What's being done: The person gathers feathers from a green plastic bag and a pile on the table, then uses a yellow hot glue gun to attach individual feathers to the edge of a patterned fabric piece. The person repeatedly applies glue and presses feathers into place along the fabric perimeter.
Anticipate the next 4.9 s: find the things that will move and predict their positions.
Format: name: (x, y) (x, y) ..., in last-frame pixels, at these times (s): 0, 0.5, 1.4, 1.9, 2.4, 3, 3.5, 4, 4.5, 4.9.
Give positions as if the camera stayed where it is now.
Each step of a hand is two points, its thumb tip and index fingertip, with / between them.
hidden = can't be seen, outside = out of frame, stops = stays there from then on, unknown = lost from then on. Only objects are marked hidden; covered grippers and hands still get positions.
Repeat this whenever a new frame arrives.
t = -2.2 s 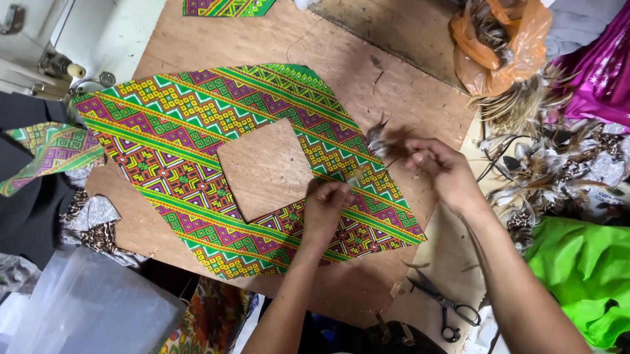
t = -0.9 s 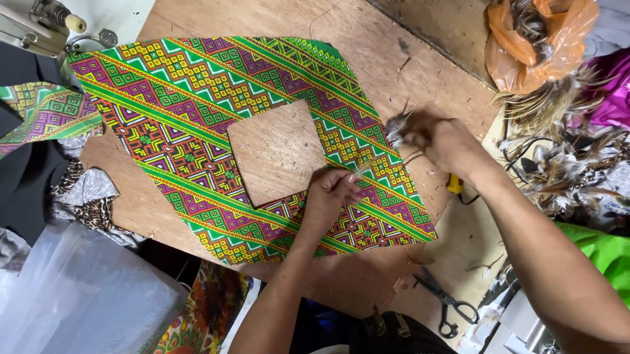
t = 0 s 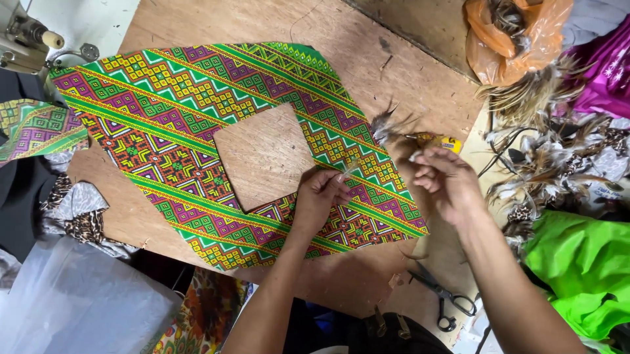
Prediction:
yellow hot glue gun: (446, 146) (446, 146) (446, 146) (446, 146) (446, 146) (446, 146) (446, 146) (441, 157) (476, 135) (467, 117)
brown feather with white base: (415, 155) (398, 136) (392, 132) (395, 131) (395, 131) hidden hidden hidden hidden hidden
thin tan feather: (350, 169) (349, 171) (351, 168) (367, 174) (398, 167) (398, 144) (403, 134) (397, 135) stops
left hand: (340, 177)/(344, 178) (340, 177)/(344, 178) (341, 177)/(345, 178) (357, 182)/(358, 182) (389, 165)/(389, 163) (370, 160)/(367, 142) (368, 170)/(376, 148) (368, 172)/(376, 147) (372, 166)/(366, 146) (374, 165)/(372, 147)
right hand: (426, 156)/(428, 152) (397, 143)/(400, 140) (380, 143)/(397, 150) (392, 181)/(395, 175) (411, 171)/(406, 167) (393, 148)/(390, 144) (418, 141)/(422, 134) (429, 134)/(433, 131) (467, 160)/(480, 161) (405, 126)/(415, 105)

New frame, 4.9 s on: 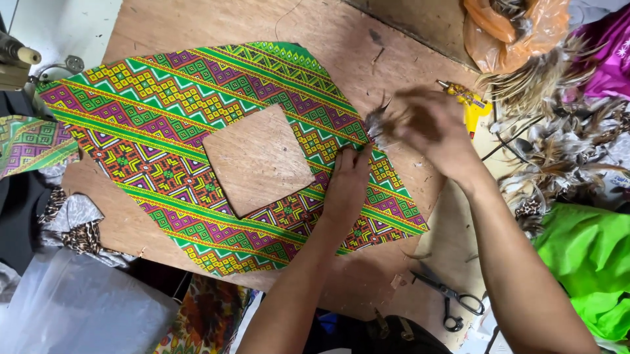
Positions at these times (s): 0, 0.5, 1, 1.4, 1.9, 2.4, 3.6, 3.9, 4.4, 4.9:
left hand: (370, 164)/(368, 145) (369, 168)/(371, 144) (369, 165)/(369, 144) (368, 164)/(367, 144) (369, 164)/(367, 141) (367, 164)/(364, 140) (294, 203)/(288, 235) (429, 257)/(444, 240) outside outside/(562, 277)
right hand: (398, 124)/(408, 101) (392, 142)/(394, 136) (382, 145)/(394, 119) (382, 144)/(394, 116) (384, 137)/(395, 112) (379, 130)/(396, 110) (414, 270)/(408, 267) (484, 274)/(474, 232) outside outside

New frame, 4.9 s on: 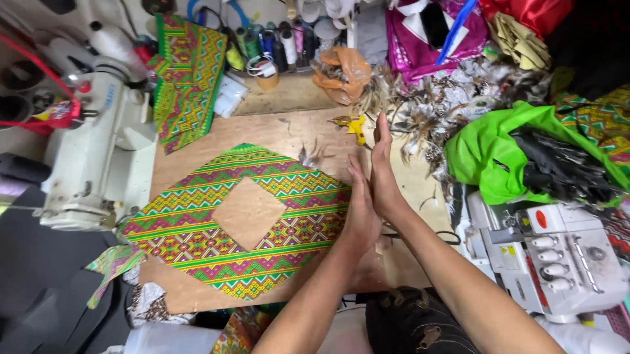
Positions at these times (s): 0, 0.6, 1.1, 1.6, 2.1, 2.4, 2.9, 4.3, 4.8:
small white and brown feather: hidden hidden (412, 154) (391, 144) (358, 159) (336, 161) (323, 166) (313, 161) (313, 161)
small tan feather: hidden hidden (415, 149) (386, 147) (351, 169) (328, 190) (333, 192) (316, 183) (315, 175)
left hand: (352, 157)/(353, 147) (375, 174)/(388, 174) (395, 209)/(392, 209) (388, 148)/(387, 151) (354, 167)/(358, 175) (338, 182)/(338, 187) (339, 188)/(340, 191) (315, 176)/(322, 179) (306, 173)/(317, 175)
right hand: (375, 146)/(382, 113) (404, 169)/(410, 160) (422, 153)/(418, 152) (392, 143)/(387, 134) (361, 164)/(356, 159) (339, 166)/(335, 165) (327, 168)/(326, 167) (324, 158)/(323, 156) (324, 173)/(323, 175)

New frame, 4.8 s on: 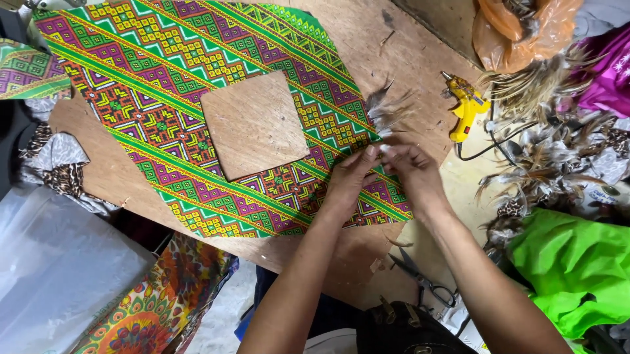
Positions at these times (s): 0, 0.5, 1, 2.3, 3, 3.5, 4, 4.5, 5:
small tan feather: (382, 151) (389, 129) (387, 129) (389, 128) (389, 128) (389, 128) (389, 128) hidden hidden
curved brown and white feather: hidden hidden hidden (489, 187) (429, 192) (411, 183) (424, 169) (392, 131) (387, 128)
slender brown feather: hidden hidden hidden (497, 186) (424, 195) (398, 185) (386, 186) (366, 180) (365, 180)
left hand: (374, 144)/(381, 146) (356, 144)/(372, 152) (358, 144)/(373, 153) (412, 184)/(418, 178) (437, 197)/(442, 205) (406, 187)/(413, 188) (393, 188)/(396, 188) (370, 181)/(376, 182) (368, 179)/(374, 181)
right hand: (390, 150)/(386, 151) (394, 139)/(392, 134) (396, 135)/(396, 128) (503, 192)/(502, 186) (437, 190)/(430, 185) (410, 186)/(414, 172) (425, 162)/(422, 154) (390, 141)/(389, 138) (387, 140)/(389, 129)

